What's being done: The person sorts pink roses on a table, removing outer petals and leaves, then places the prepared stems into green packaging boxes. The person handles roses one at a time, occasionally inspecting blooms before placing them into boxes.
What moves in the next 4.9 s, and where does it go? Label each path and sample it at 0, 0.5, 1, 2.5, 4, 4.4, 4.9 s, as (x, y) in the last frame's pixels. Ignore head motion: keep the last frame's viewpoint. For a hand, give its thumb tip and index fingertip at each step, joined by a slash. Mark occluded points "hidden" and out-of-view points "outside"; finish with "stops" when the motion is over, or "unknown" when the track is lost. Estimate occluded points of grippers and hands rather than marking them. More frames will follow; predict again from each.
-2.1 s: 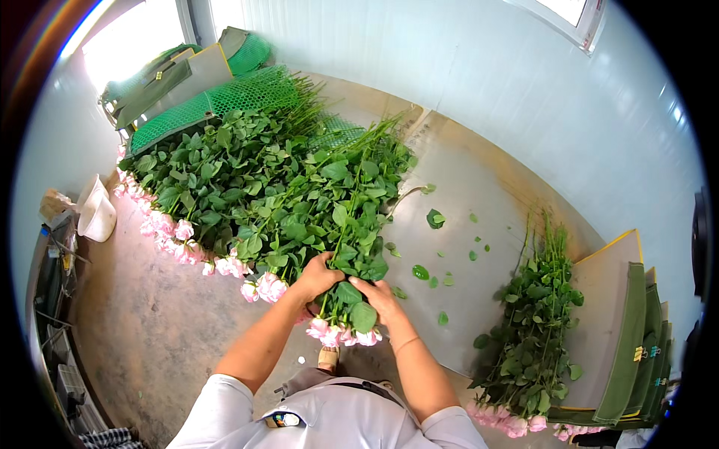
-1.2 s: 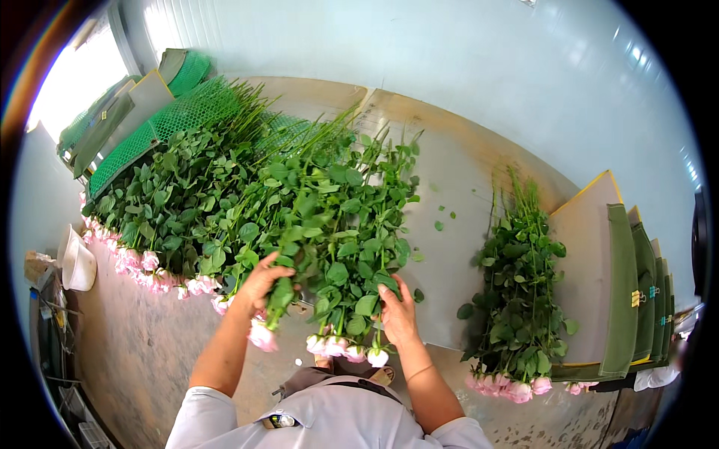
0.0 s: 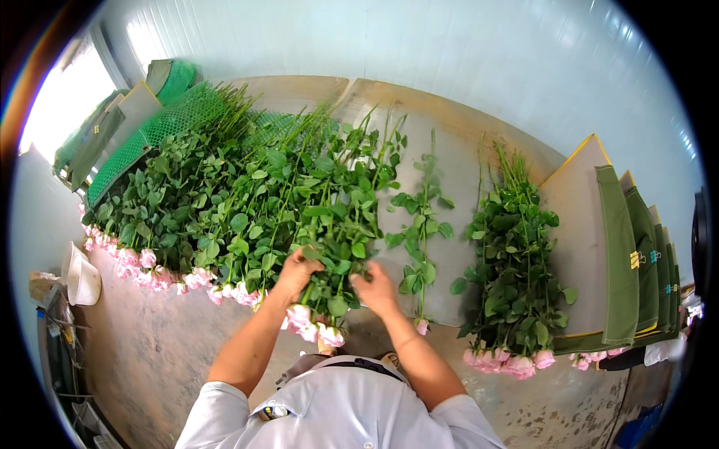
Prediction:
large bunch of pink roses: (340, 241) (317, 239) hidden hidden hidden hidden hidden
small bunch of pink roses: hidden (389, 237) (396, 227) (363, 155) (430, 231) (419, 234) (538, 258)
left hand: (322, 265)/(321, 251) (297, 246)/(300, 228) (342, 260)/(336, 247) (344, 147)/(358, 139) (343, 251)/(340, 253) (411, 301)/(409, 278) (299, 330)/(302, 326)
right hand: (359, 276)/(370, 267) (404, 255)/(390, 253) (394, 250)/(391, 249) (411, 266)/(407, 259) (430, 266)/(427, 261) (413, 269)/(409, 269) (549, 308)/(555, 298)

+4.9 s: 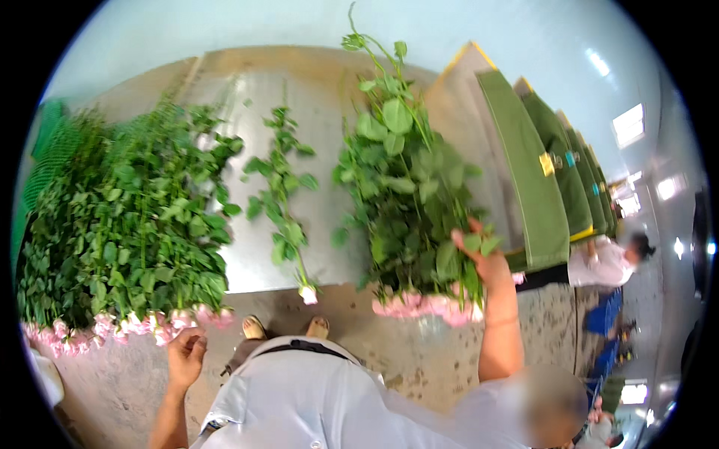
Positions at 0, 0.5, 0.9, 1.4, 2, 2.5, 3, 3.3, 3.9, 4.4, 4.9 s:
pink rose stem: (284, 196) (284, 196) (284, 196) (280, 183) (302, 172) (269, 181) (302, 122) (314, 85) (352, 94) (393, 111) hidden
pink rose stem: hidden hidden hidden (176, 224) (190, 187) (279, 194) (303, 110) (313, 74) (348, 81) (412, 125) hidden
pink rose stem: hidden hidden hidden hidden hidden hidden hidden hidden (163, 253) (182, 240) (171, 214)
pink rose stem: hidden hidden hidden hidden hidden hidden hidden hidden (164, 267) (183, 259) (179, 238)
left hand: (201, 340)/(202, 335) (189, 296)/(186, 287) (213, 290)/(191, 265) (177, 266)/(172, 253) (194, 243)/(209, 197) (282, 260)/(281, 235) (189, 296)/(172, 275) (185, 295)/(165, 272) (167, 283)/(160, 262) (181, 274)/(181, 271) (175, 238)/(177, 233)
right hand: (455, 238)/(461, 224) (463, 248)/(467, 232) (302, 252)/(313, 240) (304, 235)/(303, 229) (324, 217)/(321, 218) (278, 233)/(279, 230) (313, 91)/(301, 95) (338, 66)/(318, 73) (365, 81)/(345, 80) (429, 132)/(417, 124) (460, 249)/(459, 237)

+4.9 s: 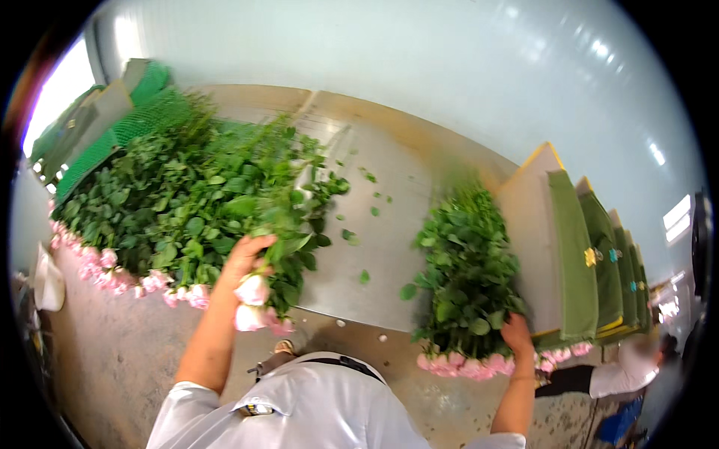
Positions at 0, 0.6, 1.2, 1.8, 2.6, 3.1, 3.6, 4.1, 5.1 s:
pink rose stem: (275, 219) (349, 227) (361, 229) (382, 239) (392, 178) (426, 135) (510, 185) hidden hidden
pink rose stem: (275, 241) (301, 227) (344, 228) (351, 222) (332, 230) (317, 231) (315, 204) (356, 164) (358, 211)
left hand: (273, 239)/(274, 236) (293, 253)/(294, 240) (333, 270)/(330, 259) (332, 260)/(335, 246) (307, 273)/(329, 264) (301, 293)/(310, 287) (297, 201)/(327, 195) (349, 141)/(382, 148) (366, 194)/(386, 213)
right hand: (501, 320)/(503, 310) (370, 241)/(360, 238) (364, 281)/(363, 279) (393, 272)/(390, 271) (400, 177)/(393, 184) (439, 133)/(428, 129) (542, 226)/(529, 220) (529, 296)/(535, 288) (374, 226)/(376, 209)

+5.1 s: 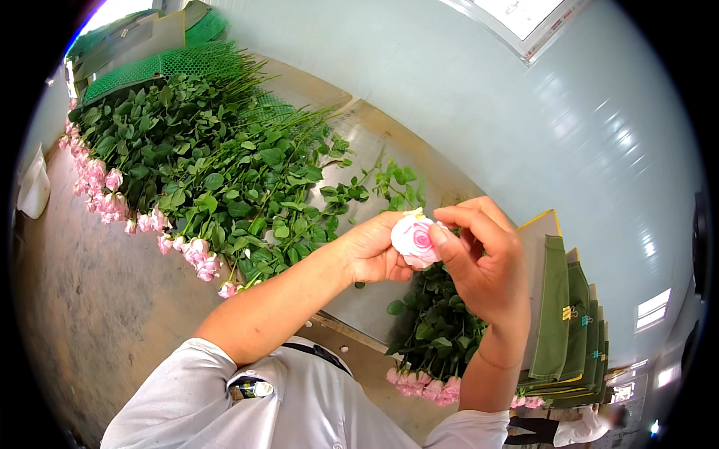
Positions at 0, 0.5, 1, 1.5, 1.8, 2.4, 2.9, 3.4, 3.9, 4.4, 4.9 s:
pink rose stem: (409, 219) (417, 242) (403, 238) (398, 242) (383, 247) (372, 255) (381, 244) (377, 246) (379, 251) (378, 252) (387, 260)
pink rose stem: hidden hidden hidden hidden hidden hidden (301, 221) (353, 232) (369, 247) (368, 248) (377, 258)
pink rose stem: hidden hidden hidden hidden hidden hidden hidden hidden hidden (292, 194) (355, 229)
left hand: (421, 207)/(432, 228) (434, 244)/(438, 258) (414, 244)/(421, 261) (407, 246)/(413, 262) (395, 255)/(393, 273) (362, 300)/(353, 296) (259, 275)/(257, 257) (329, 280)/(331, 269) (284, 274)/(280, 243) (277, 200)/(289, 199) (341, 261)/(350, 259)
right hand: (442, 232)/(444, 220) (445, 225)/(446, 227) (455, 234)/(444, 242) (419, 240)/(408, 242) (412, 263)/(408, 252) (387, 271)/(370, 269) (373, 282)/(366, 283) (365, 267)/(360, 269) (368, 277)/(367, 276) (361, 273)/(363, 265) (381, 287)/(380, 279)

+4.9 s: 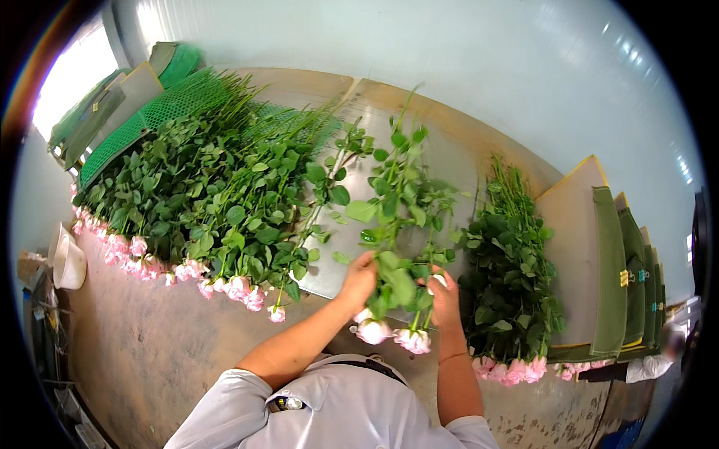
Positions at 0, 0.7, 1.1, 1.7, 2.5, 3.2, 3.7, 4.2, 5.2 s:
pink rose stem: (430, 247) (412, 232) (413, 235) (484, 195) (500, 183) (470, 233) (426, 230) (535, 290) (643, 397)
pink rose stem: (420, 247) (404, 233) (406, 236) (477, 195) (493, 183) (463, 232) (419, 228) (529, 285) (642, 393)
pink rose stem: (388, 230) (352, 218) (360, 224) (364, 211) (364, 211) (364, 211) (364, 211) (364, 211) hidden
pink rose stem: (315, 219) (315, 219) (315, 219) (315, 219) (310, 219) (394, 206) (387, 229) (390, 235) (466, 207)
left hand: (382, 262)/(391, 258) (348, 240)/(350, 236) (350, 249)/(351, 244) (296, 286)/(294, 258) (303, 251)/(309, 232) (393, 267)/(389, 238) (379, 271)/(380, 259) (388, 273)/(387, 262) (480, 247)/(473, 229)
right hand: (430, 277)/(428, 268) (406, 262)/(407, 259) (412, 254)/(415, 251) (490, 204)/(495, 197) (494, 182)/(506, 176) (462, 252)/(457, 241) (422, 264)/(424, 262) (513, 363)/(524, 349) (612, 428)/(623, 420)

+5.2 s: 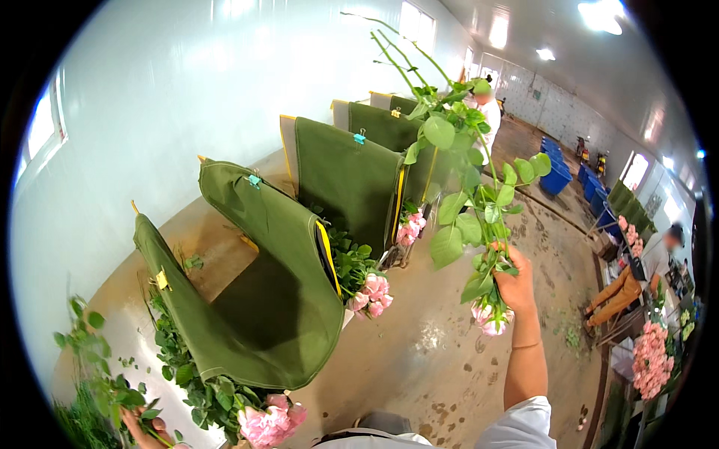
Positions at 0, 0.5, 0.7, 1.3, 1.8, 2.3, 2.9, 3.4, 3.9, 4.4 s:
pink rose stem: (477, 196) (384, 172) (365, 200) hidden hidden hidden hidden hidden hidden hidden
pink rose stem: (470, 196) (381, 172) (360, 199) hidden hidden hidden hidden hidden hidden hidden
pink rose stem: (112, 387) (112, 313) (136, 215) (296, 219) (330, 259) (342, 219) (333, 213) (332, 184) (318, 260) hidden
left hand: (124, 411)/(121, 399) (182, 390)/(180, 370) (248, 294)/(247, 293) (360, 237)/(333, 229) (352, 257)/(335, 255) (330, 281)/(307, 269) (353, 280)/(324, 266) (360, 270)/(330, 255) (331, 280)/(301, 274) (352, 275)/(333, 277)
right hand: (495, 269)/(492, 247) (402, 200)/(397, 193) (378, 213)/(377, 209) (386, 192)/(382, 194) (371, 238)/(361, 233) (338, 197)/(329, 204) (334, 188)/(328, 197) (344, 161)/(338, 168) (330, 259)/(326, 256) (348, 258)/(337, 251)

